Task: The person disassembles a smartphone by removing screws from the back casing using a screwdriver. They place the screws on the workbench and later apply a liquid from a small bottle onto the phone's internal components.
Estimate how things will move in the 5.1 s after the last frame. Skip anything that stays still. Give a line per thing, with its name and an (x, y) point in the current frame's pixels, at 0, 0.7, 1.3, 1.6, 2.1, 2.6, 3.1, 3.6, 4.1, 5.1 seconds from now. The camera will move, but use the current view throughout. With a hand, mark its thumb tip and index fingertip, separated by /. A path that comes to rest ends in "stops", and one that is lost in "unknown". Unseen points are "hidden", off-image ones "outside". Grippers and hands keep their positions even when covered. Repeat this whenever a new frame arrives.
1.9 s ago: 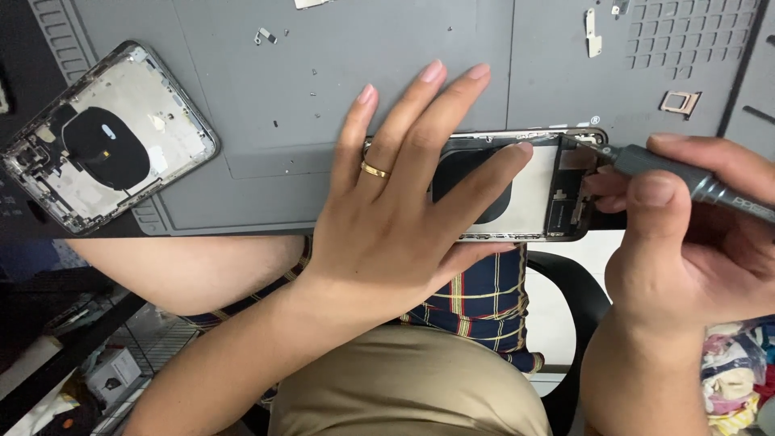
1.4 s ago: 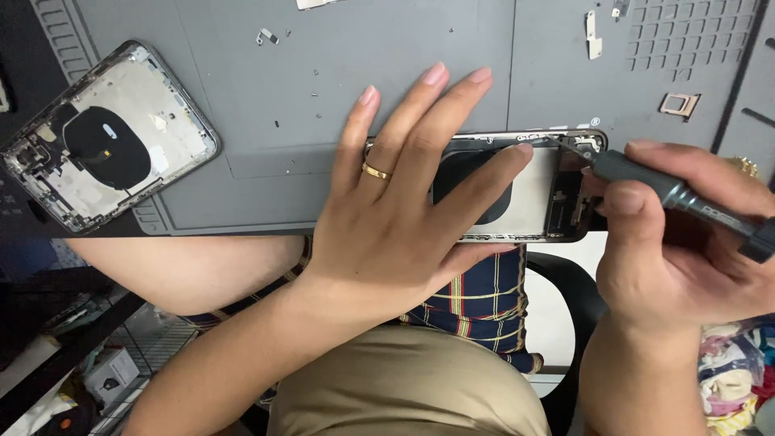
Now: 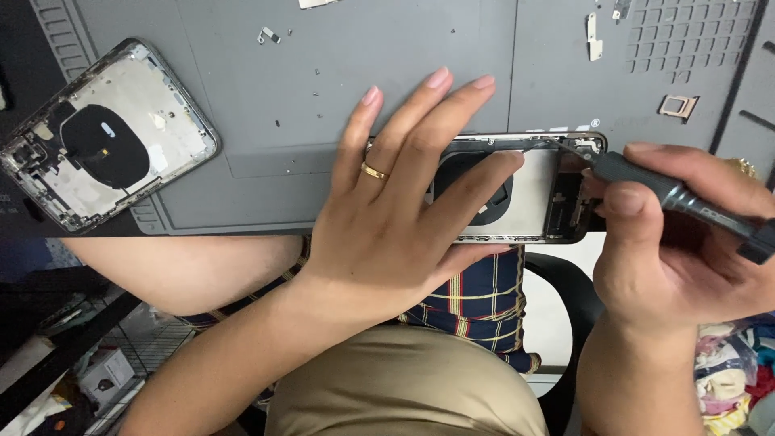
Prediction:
gray precision screwdriver: (674, 195) (685, 194) (682, 195) (673, 193) (674, 191) (675, 190) (683, 190) (671, 200) (660, 200) (628, 273)
left hand: (519, 225)/(506, 160) (523, 226)/(510, 149) (515, 227)/(508, 150) (513, 229)/(509, 151) (515, 226)/(525, 163) (524, 229)/(520, 147) (528, 228)/(518, 141) (528, 228)/(519, 142) (532, 231)/(513, 149) (483, 203)/(478, 208)
right hand: (632, 180)/(653, 156) (643, 177)/(661, 153) (639, 179)/(658, 153) (630, 180)/(651, 152) (629, 173)/(650, 150) (632, 177)/(658, 149) (639, 173)/(659, 151) (628, 183)/(645, 162) (611, 186)/(633, 160) (581, 275)/(597, 225)

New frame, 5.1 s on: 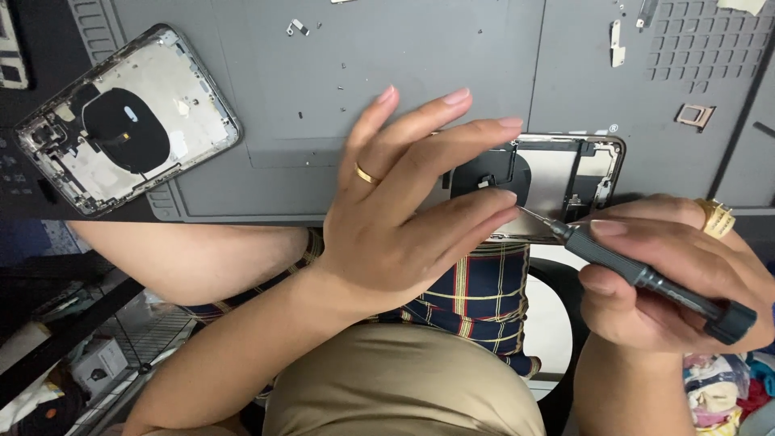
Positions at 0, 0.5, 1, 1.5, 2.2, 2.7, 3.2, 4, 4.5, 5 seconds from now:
gray precision screwdriver: (642, 275) (636, 280) (636, 281) (754, 214) outside (756, 247) (627, 260) (648, 286) (659, 283) (622, 262)
gold-rimmed phone housing with cameras: (496, 188) (496, 187) (496, 186) (496, 191) (489, 211) (490, 213) (490, 217) (488, 220) (499, 223) (496, 223)
left hand: (506, 200)/(497, 206) (504, 204)/(507, 201) (503, 199)/(523, 189) (505, 274)/(530, 156) (468, 261)/(490, 170) (486, 260)/(485, 176) (498, 245)/(494, 186) (457, 210)/(496, 195) (447, 221)/(503, 197) (451, 221)/(507, 200)
right hand: (596, 275)/(611, 228) (586, 277)/(605, 230) (587, 276)/(605, 230) outside/(755, 187) outside/(761, 179) (763, 283)/(671, 298) (591, 235)/(639, 231) (618, 263)/(654, 245) (620, 284)/(665, 247) (582, 256)/(629, 220)

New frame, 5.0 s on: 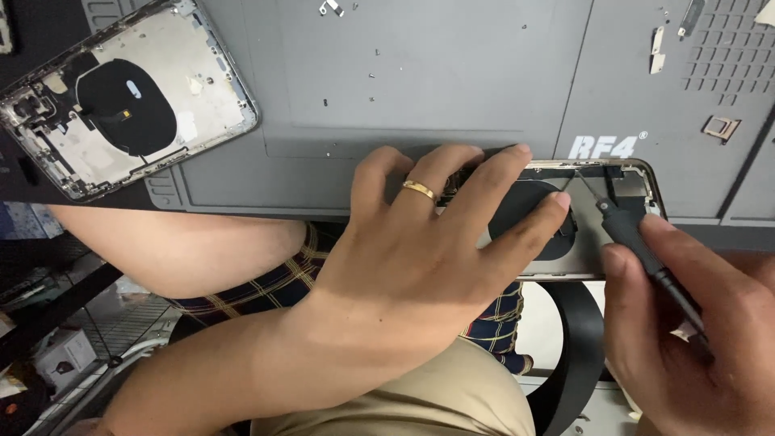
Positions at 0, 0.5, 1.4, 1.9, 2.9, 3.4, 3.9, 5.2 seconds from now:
gray precision screwdriver: (650, 264) (643, 256) (636, 255) (622, 231) hidden hidden hidden (645, 244)
gold-rimmed phone housing with cameras: (536, 220) (532, 221) (531, 222) (533, 219) (526, 207) stops
left hand: (484, 216)/(553, 197) (493, 222)/(552, 202) (507, 214)/(556, 199) (499, 219)/(553, 189) (509, 194)/(531, 177) (506, 198)/(538, 176) (514, 196)/(542, 178) (515, 203)/(545, 186)
right hand: (608, 257)/(660, 222) (601, 244)/(649, 212) (600, 238)/(643, 212) (639, 247)/(628, 209) unknown

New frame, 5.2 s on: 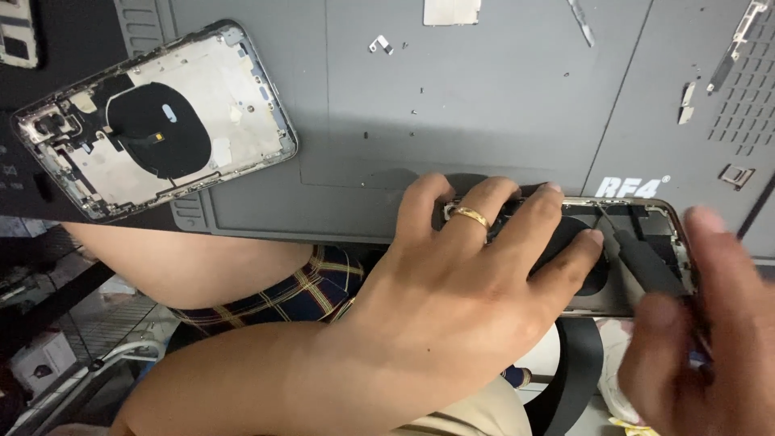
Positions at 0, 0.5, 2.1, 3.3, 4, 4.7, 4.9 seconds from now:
gray precision screwdriver: (665, 285) (655, 281) hidden (723, 107) (661, 216) (696, 319) (744, 402)
gold-rimmed phone housing with cameras: (568, 256) (568, 257) (551, 252) stops
left hand: (553, 247)/(587, 235) (551, 250)/(586, 236) (558, 275)/(581, 230) (312, 303)/(249, 208) (315, 302)/(259, 200) (364, 302)/(347, 222) (562, 406)/(547, 321)
right hand: (702, 294)/(696, 221) (676, 292)/(699, 224) (690, 308)/(711, 312) (682, 101)/(701, 80) (652, 183)/(650, 185) (666, 291)/(656, 265) outside/(722, 378)

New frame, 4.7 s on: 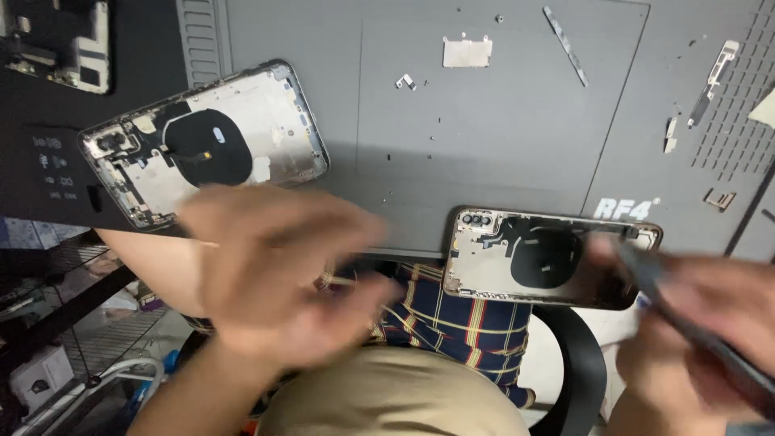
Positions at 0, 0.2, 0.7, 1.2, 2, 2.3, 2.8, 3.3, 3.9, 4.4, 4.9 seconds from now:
gray precision screwdriver: (684, 321) (728, 391) (726, 419) (725, 418) (714, 402) (715, 400) (733, 342) (683, 306) (678, 302) stops
gold-rimmed phone housing with cameras: (551, 258) (551, 258) (551, 258) (551, 258) (551, 258) (551, 258) (545, 260) (562, 270) (562, 270) (553, 270) (550, 268)
left hand: (393, 294)/(376, 226) (566, 386)/(551, 311) (604, 387)/(607, 370) (594, 371)/(597, 366) (592, 354)/(594, 367) (596, 370)/(595, 358) (519, 256)/(553, 224) (569, 335)/(549, 217) (558, 300)/(552, 215) (564, 320)/(548, 213) (568, 338)/(547, 211)
right hand: (655, 295)/(647, 274) (755, 383)/(708, 370) outside/(748, 433) outside/(748, 429) outside/(742, 411) (768, 427)/(740, 407) (685, 330)/(708, 309) (663, 287)/(686, 287) (665, 289)/(678, 281) (647, 280)/(678, 274) (643, 288)/(688, 294)

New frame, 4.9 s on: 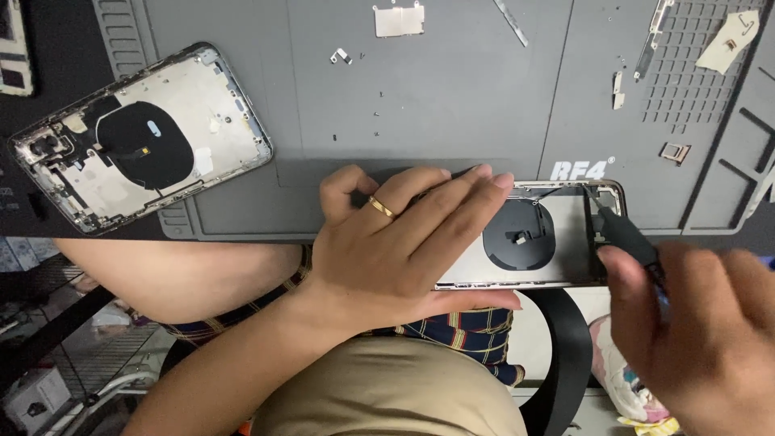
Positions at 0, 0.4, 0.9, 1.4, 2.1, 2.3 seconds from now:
gray precision screwdriver: (645, 257) (647, 253) (643, 253) (640, 260) (645, 259) (724, 267)
gold-rimmed phone housing with cameras: (509, 235) (511, 234) (516, 235) (521, 238) (528, 238) (529, 234)
right hand: (613, 250)/(657, 251) (613, 247)/(650, 253) (611, 239)/(654, 260) (605, 240)/(647, 250) (610, 238)/(640, 265) (691, 256)/(711, 240)

